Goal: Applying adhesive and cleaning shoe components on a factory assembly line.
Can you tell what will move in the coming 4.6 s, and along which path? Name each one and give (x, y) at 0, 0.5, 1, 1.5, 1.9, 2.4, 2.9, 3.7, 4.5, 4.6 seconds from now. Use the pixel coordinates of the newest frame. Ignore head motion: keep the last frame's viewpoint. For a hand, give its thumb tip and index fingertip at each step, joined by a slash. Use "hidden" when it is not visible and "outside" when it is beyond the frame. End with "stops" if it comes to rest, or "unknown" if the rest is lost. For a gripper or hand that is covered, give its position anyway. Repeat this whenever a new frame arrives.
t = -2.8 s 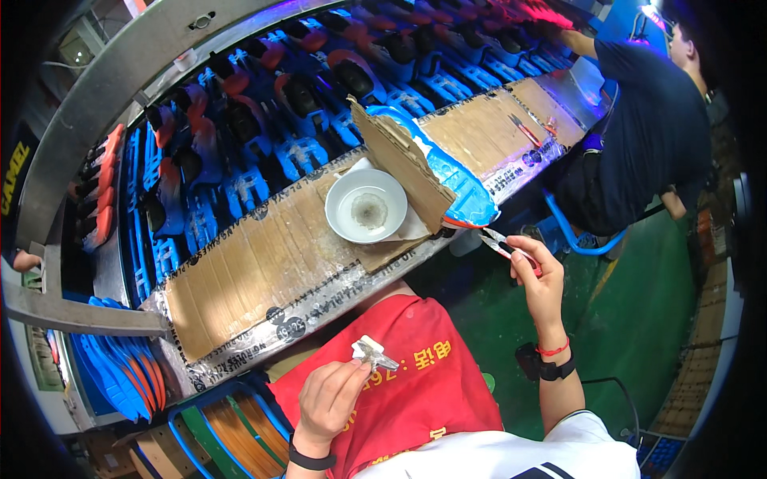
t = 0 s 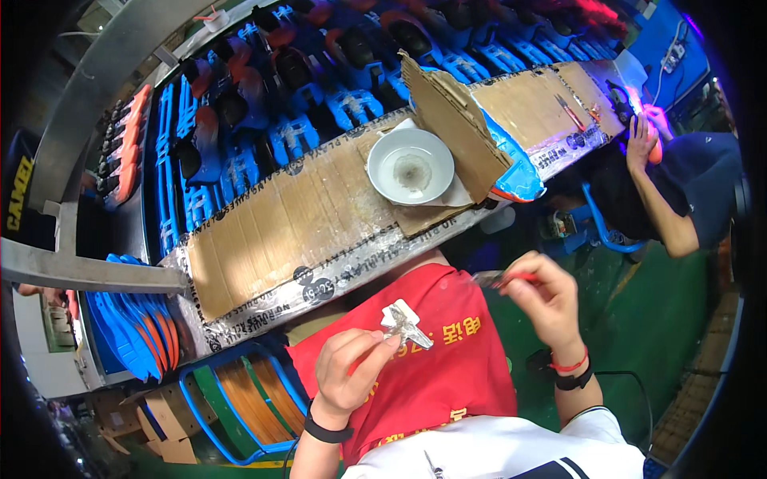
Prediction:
red-handled pliers: (501, 279) (453, 322) (451, 324) (440, 323) (442, 324) (435, 320) (403, 304) (364, 268) (342, 270) (340, 272)
metal clip with white pad: (405, 326) (403, 332) (403, 330) (407, 335) (403, 331) (400, 327) (376, 307) (347, 286) (331, 291) (332, 292)
left hand: (388, 348)/(391, 338) (385, 358)/(395, 356) (386, 359)/(396, 356) (389, 364)/(403, 360) (386, 360)/(399, 354) (380, 354)/(392, 348) (361, 338)/(371, 328) (338, 317)/(342, 302) (328, 321)/(326, 309) (328, 322)/(328, 309)
right hand: (516, 281)/(513, 274) (459, 335)/(454, 311) (456, 338)/(454, 309) (445, 340)/(444, 309) (446, 341)/(446, 310) (440, 335)/(440, 304) (411, 319)/(406, 288) (373, 285)/(366, 256) (348, 285)/(338, 258) (349, 287)/(339, 258)

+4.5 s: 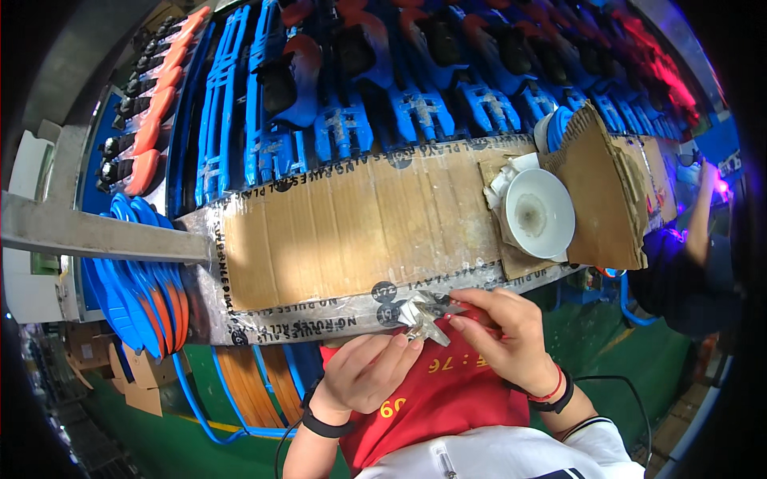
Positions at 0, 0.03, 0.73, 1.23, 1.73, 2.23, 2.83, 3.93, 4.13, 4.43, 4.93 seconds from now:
red-handled pliers: (453, 309) (448, 310) (459, 311) (458, 312) (459, 314) (469, 319) (458, 314) (466, 323) (462, 319) stops
metal clip with white pad: (421, 321) (421, 322) (431, 322) stops
left hand: (405, 351)/(417, 343) (405, 351)/(417, 343) (413, 349)/(429, 342) (413, 354)/(425, 347) (415, 358)/(429, 347) stops
right hand: (452, 325)/(454, 295) (452, 326)/(454, 296) (467, 327)/(470, 294) (464, 331)/(469, 299) (464, 330)/(473, 302) (477, 335)/(483, 306) (467, 334)/(475, 302) (475, 339)/(482, 312) (473, 337)/(479, 308) stops

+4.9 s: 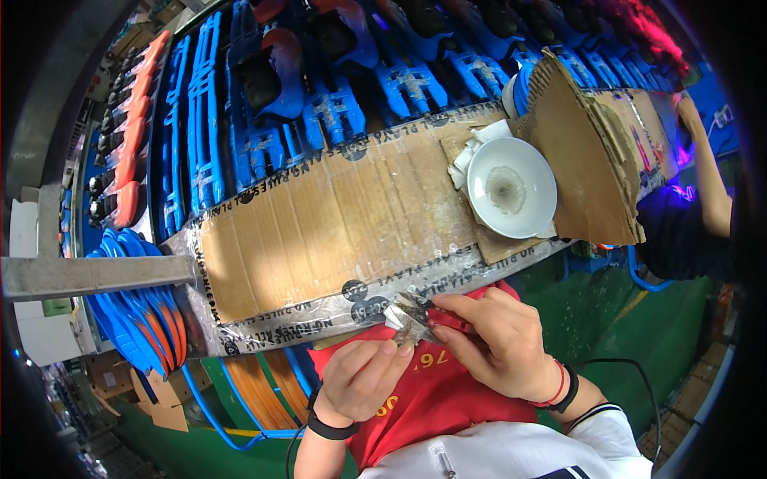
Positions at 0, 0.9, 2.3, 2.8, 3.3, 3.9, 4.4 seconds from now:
right hand: (443, 333)/(443, 299) (446, 329)/(447, 298) (465, 327)/(465, 301) (481, 353)/(485, 322) (512, 402)/(519, 367) (535, 429)/(546, 393) (605, 373)/(609, 343)

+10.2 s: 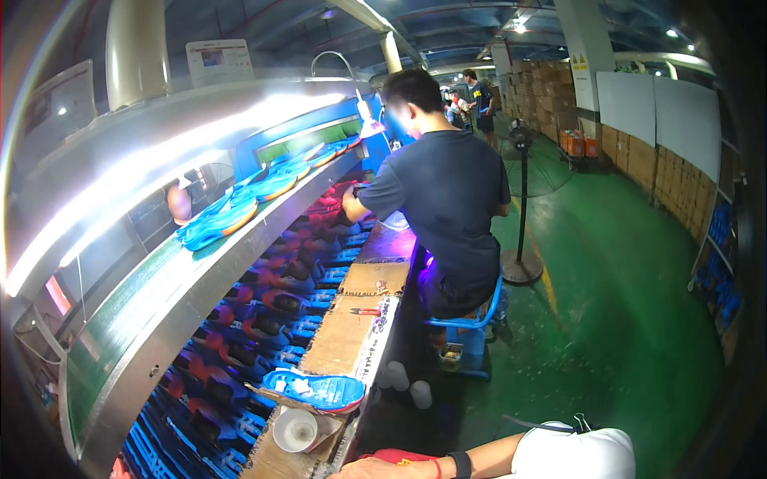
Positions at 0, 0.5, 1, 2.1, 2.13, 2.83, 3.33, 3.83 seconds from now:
right hand: outside outside outside outside outside outside outside/(350, 466) outside/(351, 478)

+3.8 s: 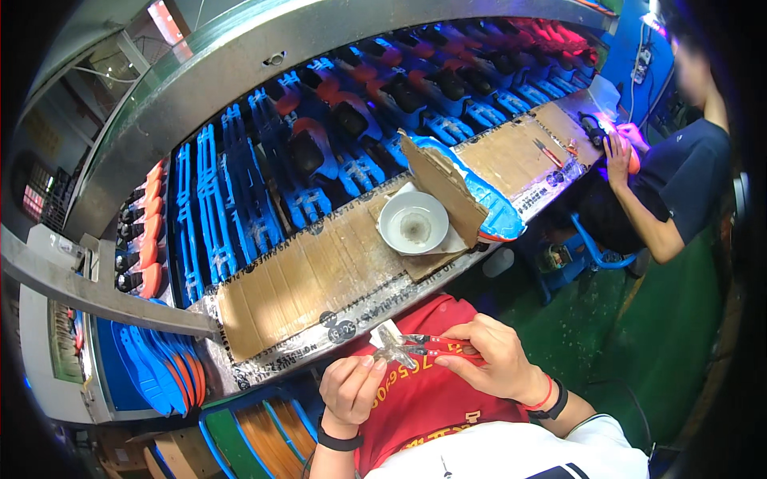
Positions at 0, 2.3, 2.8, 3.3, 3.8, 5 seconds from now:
red-handled pliers: (437, 346) (433, 338) (428, 329) (429, 332) (434, 335) (428, 327)
right hand: (440, 360)/(449, 337) (438, 351)/(444, 333) (433, 344)/(442, 325) (435, 347)/(443, 329) (436, 347)/(444, 328) (430, 342)/(439, 324)

